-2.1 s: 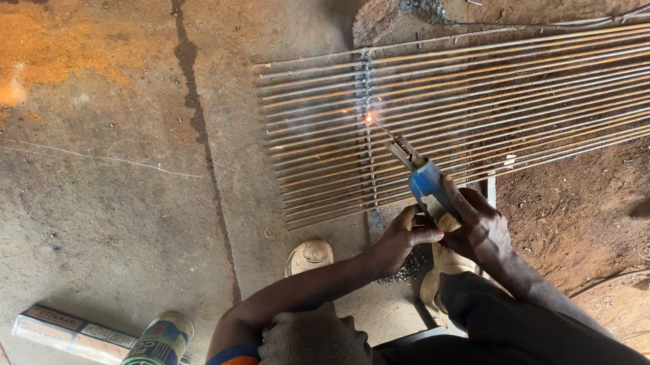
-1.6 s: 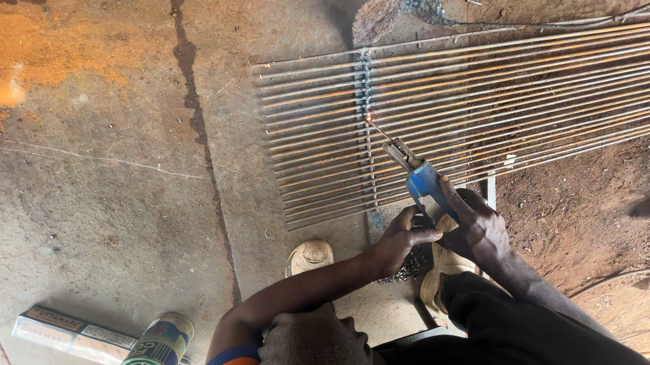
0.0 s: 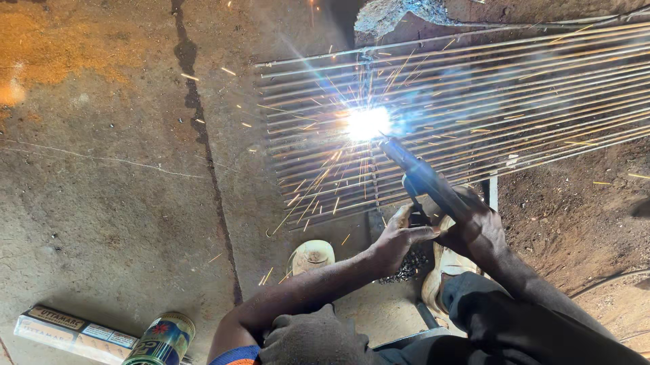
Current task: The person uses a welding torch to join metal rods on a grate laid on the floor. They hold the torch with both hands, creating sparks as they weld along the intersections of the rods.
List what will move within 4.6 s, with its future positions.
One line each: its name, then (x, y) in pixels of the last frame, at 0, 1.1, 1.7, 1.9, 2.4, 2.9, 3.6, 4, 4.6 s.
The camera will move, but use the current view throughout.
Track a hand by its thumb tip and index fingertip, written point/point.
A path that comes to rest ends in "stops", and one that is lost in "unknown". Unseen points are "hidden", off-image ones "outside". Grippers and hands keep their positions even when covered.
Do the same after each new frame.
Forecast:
right hand: (431, 239)/(440, 177) (436, 238)/(446, 180) (437, 238)/(446, 183) (441, 235)/(454, 183) (435, 243)/(444, 186) (433, 242)/(443, 185) (434, 241)/(441, 185) (429, 239)/(440, 181) (438, 243)/(445, 188)

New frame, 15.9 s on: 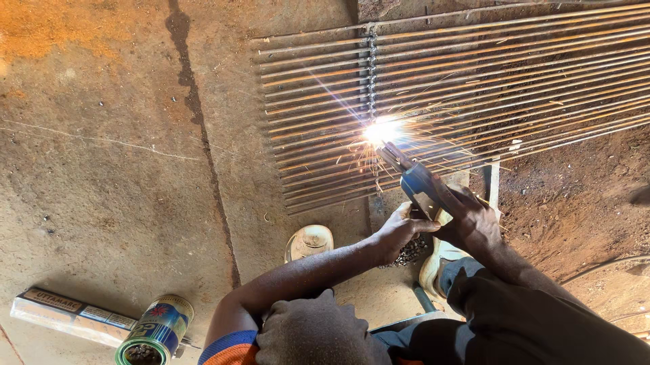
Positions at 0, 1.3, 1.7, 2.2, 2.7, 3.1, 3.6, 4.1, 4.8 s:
right hand: (427, 231)/(437, 179) (425, 230)/(436, 183) (427, 231)/(432, 184) (428, 231)/(434, 177) (431, 229)/(435, 190) (433, 236)/(443, 190) (429, 234)/(440, 182) (423, 230)/(420, 190) (435, 238)/(442, 190)

